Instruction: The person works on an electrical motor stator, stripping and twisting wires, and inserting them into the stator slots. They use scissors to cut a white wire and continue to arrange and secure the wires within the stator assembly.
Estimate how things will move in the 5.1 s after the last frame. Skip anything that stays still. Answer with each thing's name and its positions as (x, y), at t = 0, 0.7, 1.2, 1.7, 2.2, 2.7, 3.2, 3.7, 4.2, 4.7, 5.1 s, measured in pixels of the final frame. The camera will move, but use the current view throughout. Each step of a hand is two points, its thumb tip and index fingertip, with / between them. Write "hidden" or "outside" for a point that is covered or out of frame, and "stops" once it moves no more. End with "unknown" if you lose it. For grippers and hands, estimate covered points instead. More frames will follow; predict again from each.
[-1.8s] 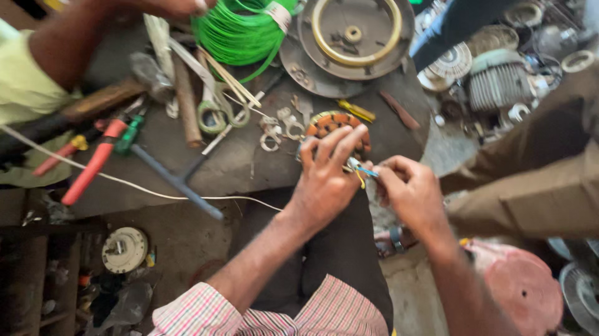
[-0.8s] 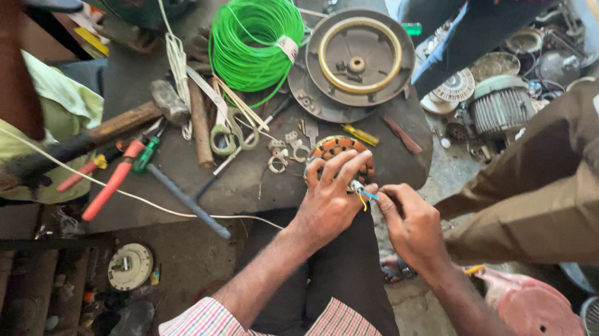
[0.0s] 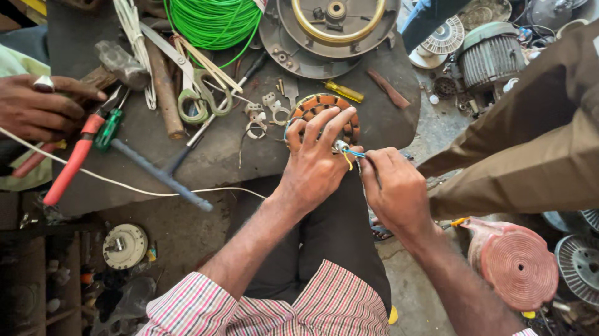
right hand: (364, 161)/(368, 156) (371, 158)/(373, 154) (363, 163)/(367, 157) (369, 173)/(378, 156) (367, 165)/(371, 158) (380, 146)/(368, 170) (368, 164)/(373, 157) (375, 168)/(380, 157) (374, 158)/(365, 169) (366, 166)/(371, 161) (373, 173)/(376, 169)

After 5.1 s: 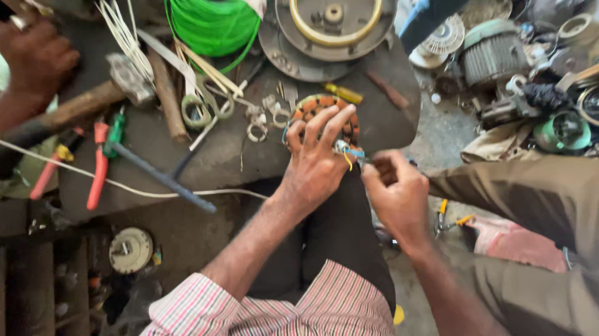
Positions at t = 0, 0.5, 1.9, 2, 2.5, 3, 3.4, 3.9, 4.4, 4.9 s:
copper-wound motor stator: (323, 129) (324, 127) (331, 127) (332, 128) (331, 128) (332, 129) (330, 127) (328, 127) (337, 128) (332, 132)
left hand: (352, 160)/(351, 153) (355, 159)/(347, 157) (361, 162)/(359, 151) (360, 162)/(355, 155) (358, 162)/(352, 158) (357, 166)/(354, 157) (357, 162)/(350, 153) (358, 158)/(348, 148) (333, 167)/(328, 150) (318, 154)/(326, 135)
right hand: (373, 172)/(376, 168) (369, 154)/(364, 164) (371, 167)/(374, 162) (370, 165)/(367, 163) (370, 163)/(365, 163) (367, 164)/(367, 162) (369, 159)/(373, 146) (360, 153)/(360, 142) (372, 159)/(375, 144) (341, 155)/(348, 143)

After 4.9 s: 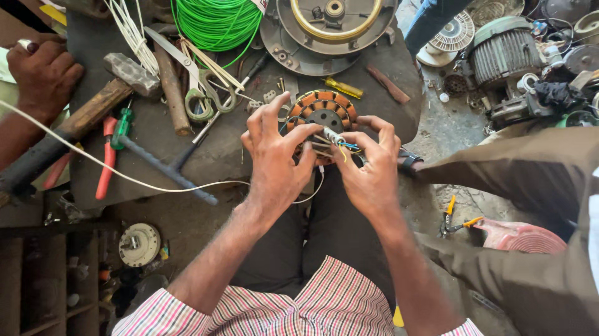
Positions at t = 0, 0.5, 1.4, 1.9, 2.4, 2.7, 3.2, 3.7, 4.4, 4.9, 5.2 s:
left hand: (310, 149)/(317, 129) (312, 144)/(314, 132) (326, 155)/(323, 142) (323, 156)/(318, 143) (338, 158)/(330, 152) (335, 160)/(327, 158) (345, 148)/(340, 134) (346, 147)/(342, 135) (344, 146)/(339, 134) (343, 149)/(343, 141) (342, 151)/(337, 142)
right hand: (334, 149)/(340, 138) (338, 151)/(342, 138) (336, 153)/(341, 139) (357, 155)/(353, 143) (355, 152)/(354, 141) stops

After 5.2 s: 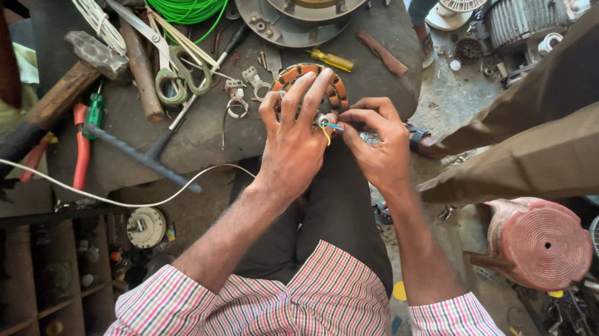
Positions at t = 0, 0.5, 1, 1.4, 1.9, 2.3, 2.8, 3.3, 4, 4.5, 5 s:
copper-wound motor stator: (310, 101) (309, 103) (310, 102) (306, 103) (311, 108) (312, 108) (311, 108) (301, 104) (302, 111) (283, 104) (284, 105)
left hand: (329, 129)/(324, 119) (330, 127)/(329, 112) (333, 123)/(326, 110) (327, 131)/(325, 124) (296, 128)/(301, 115) (293, 134)/(299, 123) (290, 134)/(293, 123) (265, 143)/(266, 116) (282, 128)/(292, 126) (279, 144)/(289, 140) (281, 140)/(293, 138)
right hand: (341, 127)/(343, 114) (340, 129)/(341, 115) (341, 126)/(344, 116) (345, 131)/(347, 111) (318, 130)/(330, 117) (321, 133)/(325, 118) (339, 133)/(333, 118) (349, 134)/(355, 121) (304, 192)/(307, 179) (274, 156)/(276, 142) (280, 154)/(287, 147)

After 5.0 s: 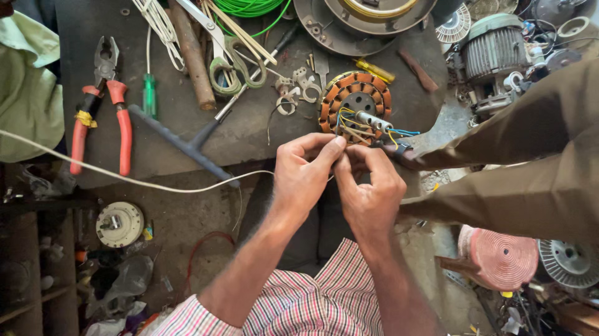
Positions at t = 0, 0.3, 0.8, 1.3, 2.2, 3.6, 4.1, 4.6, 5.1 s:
copper-wound motor stator: (357, 109) (356, 105) (361, 108) (361, 103) (356, 109) (354, 108) (347, 95) stops
left hand: (341, 141)/(347, 141) (337, 138)/(344, 135) (337, 137)/(344, 134) (343, 135)/(345, 138) (327, 129)/(336, 128) (318, 137)/(325, 130) (326, 215)/(313, 173) (264, 142)/(253, 111) (246, 111)/(237, 88)
right hand: (341, 155)/(349, 149) (345, 153)/(347, 148) (335, 151)/(350, 138) (345, 148)/(355, 141) (346, 163)/(351, 165) (353, 175)/(353, 182) (321, 239)/(313, 210) (311, 247)/(299, 246) (292, 210)/(284, 188)

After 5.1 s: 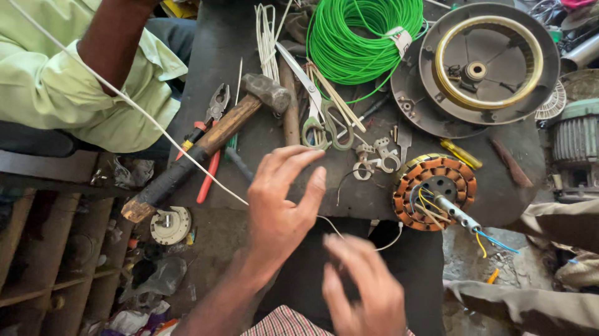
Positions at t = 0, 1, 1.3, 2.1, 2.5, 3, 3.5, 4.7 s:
green-handled scissors: (314, 100) (369, 276) (335, 287) (333, 264) (318, 268) (328, 267) (325, 253) (302, 217)
short white wire piece: hidden (317, 105) (319, 101) (301, 102) (294, 130) (292, 129) (282, 125) (299, 154)
left hand: (320, 172)/(319, 152) (305, 188)/(303, 168) (333, 139)/(351, 126) (291, 144)/(290, 126) (283, 172)/(283, 160) (288, 172)/(287, 162) (278, 169)/(284, 164) (259, 170)/(264, 166)
right hand: (334, 270)/(332, 246) (344, 330)/(347, 297) (345, 331)/(326, 326) (306, 328)/(311, 298) (297, 331)/(300, 303) (306, 328)/(311, 300) (310, 312)/(310, 284) (295, 251)/(306, 259)

